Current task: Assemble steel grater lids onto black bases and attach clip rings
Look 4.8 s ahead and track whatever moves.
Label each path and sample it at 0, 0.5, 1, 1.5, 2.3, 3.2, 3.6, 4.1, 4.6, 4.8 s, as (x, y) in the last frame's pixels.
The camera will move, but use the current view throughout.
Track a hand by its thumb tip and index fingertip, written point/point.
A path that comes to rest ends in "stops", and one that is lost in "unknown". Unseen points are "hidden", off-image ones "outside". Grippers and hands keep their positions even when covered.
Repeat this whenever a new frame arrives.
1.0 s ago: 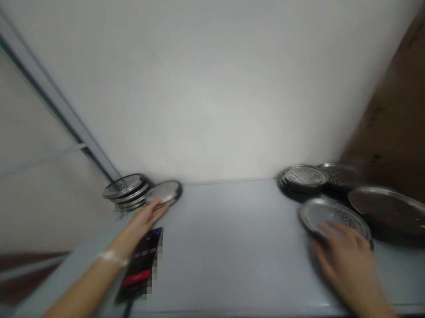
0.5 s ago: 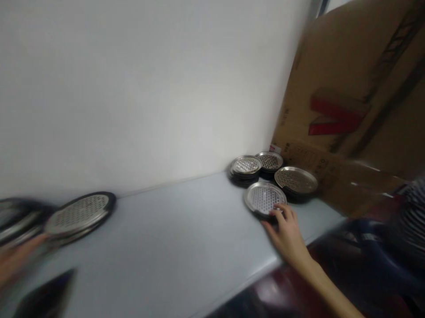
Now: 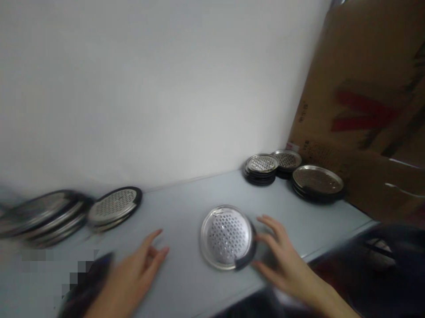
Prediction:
perforated steel grater lid: (226, 237) (215, 246) (196, 252) (179, 258) (202, 237) (234, 214) (242, 209) (239, 214) stops
round black base: (232, 241) (221, 249) (226, 240) (240, 217) (244, 209) stops
shallow round steel tray: hidden hidden hidden (181, 265) (197, 253) (190, 254) stops
thin dotted round insert: hidden hidden hidden hidden hidden (164, 245) (193, 253) stops
right hand: (259, 261)/(253, 245) (244, 274)/(236, 259) (242, 272)/(240, 244) (248, 247)/(242, 228) (221, 226)/(221, 222) (248, 211)/(251, 204) (255, 208)/(260, 199) (254, 218)/(261, 202) (247, 244)/(247, 228) (250, 242)/(250, 231)

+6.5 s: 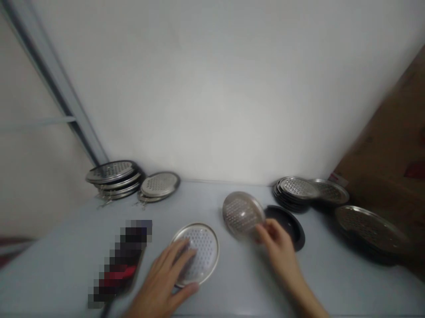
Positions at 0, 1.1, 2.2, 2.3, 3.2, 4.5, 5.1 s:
perforated steel grater lid: (244, 216) (220, 263) (224, 270) (227, 274) (237, 278) (220, 271) (234, 272)
round black base: (284, 228) (284, 228) (284, 233) (279, 241) (250, 267) (246, 268) (242, 270)
shallow round steel tray: (194, 255) (220, 270) (224, 276) (227, 280) (237, 284) (221, 276) (236, 277)
left hand: (190, 281)/(195, 252) (203, 309)/(202, 251) outside/(211, 256) outside/(213, 259) outside/(222, 258) (208, 305)/(211, 247) outside/(225, 248)
right hand: (256, 223)/(257, 230) (238, 250)/(235, 241) (293, 242)/(298, 249) (290, 248)/(296, 258) (269, 263)/(266, 249) (262, 269)/(259, 246) (259, 270)/(257, 257)

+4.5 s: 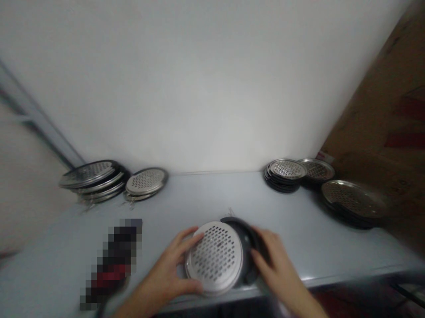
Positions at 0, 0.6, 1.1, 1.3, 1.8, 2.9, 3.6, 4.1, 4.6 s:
perforated steel grater lid: (214, 257) (228, 256) (262, 252) (262, 227) (250, 219) stops
round black base: (238, 252) (234, 254) (273, 239) (268, 217) (253, 210) stops
shallow round steel tray: (214, 262) (229, 261) hidden hidden hidden hidden hidden hidden hidden
small metal clip ring: (230, 212) (230, 212) (230, 212) (228, 213) (222, 214) (195, 224) (229, 200) stops
left hand: (203, 290)/(204, 237) (225, 303)/(218, 235) unknown
right hand: (254, 249)/(250, 229) (252, 251)/(250, 239) (285, 204)/(277, 210) (258, 182)/(266, 196) (250, 186)/(249, 189) (235, 199)/(232, 201) (234, 202)/(231, 209) (234, 201)/(230, 203) (234, 205)/(229, 205)

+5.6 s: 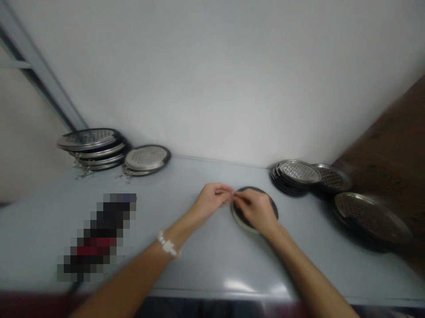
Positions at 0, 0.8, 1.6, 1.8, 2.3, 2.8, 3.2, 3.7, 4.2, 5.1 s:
left hand: (234, 196)/(236, 192) (239, 194)/(234, 195) (234, 188)/(230, 186) (236, 190)/(236, 190) (235, 190)/(235, 191) (236, 191)/(237, 189) (235, 193)/(233, 192) (237, 196)/(240, 196) (238, 200)/(243, 203) (243, 195)/(241, 202)
right hand: (236, 198)/(232, 198) (238, 196)/(233, 198) (236, 197)/(230, 198) (235, 195)/(233, 198) (233, 192)/(233, 198) (234, 199)/(234, 200) (233, 197)/(239, 198) (236, 195)/(239, 194) (238, 197)/(240, 192) (235, 194)/(236, 198)

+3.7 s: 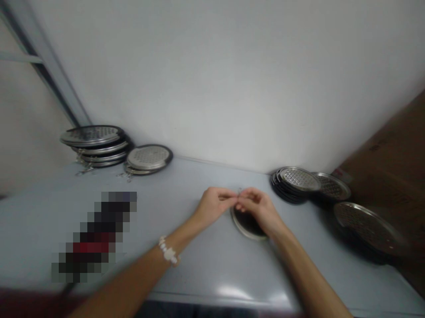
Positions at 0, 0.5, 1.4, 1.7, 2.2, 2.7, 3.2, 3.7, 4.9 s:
left hand: (238, 200)/(241, 200) (239, 204)/(244, 207) (245, 200)/(242, 207) (243, 203)/(242, 207) (244, 203)/(244, 207) (245, 204)/(243, 208) (233, 204)/(232, 212) (231, 202)/(230, 207) (235, 200)/(238, 204)
right hand: (238, 199)/(240, 198) (239, 202)/(241, 196) (237, 198)/(237, 202) (238, 198)/(240, 201) (240, 198)/(240, 203) (239, 197)/(240, 202) (238, 198)/(237, 209) (238, 203)/(235, 209) (240, 198)/(232, 199)

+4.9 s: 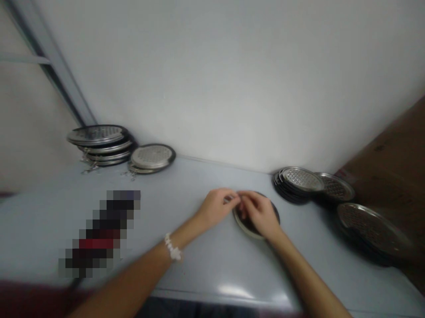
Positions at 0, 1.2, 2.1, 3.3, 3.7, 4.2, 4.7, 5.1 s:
small metal clip ring: (238, 196) (240, 195) (239, 198) (239, 197) (238, 199) (243, 201) (256, 229) (260, 226)
left hand: (238, 200)/(241, 204) (243, 198)/(240, 194) (243, 201)/(236, 198) (244, 200)/(242, 201) (242, 201)/(236, 198) (245, 205)/(243, 203) (258, 224)/(259, 225) (259, 227)/(261, 227)
right hand: (243, 197)/(235, 198) (243, 196)/(238, 196) (240, 199)/(240, 191) (240, 200)/(239, 192) (239, 201)/(239, 193) (244, 204)/(243, 203) (262, 226)/(260, 232) (257, 231)/(259, 225)

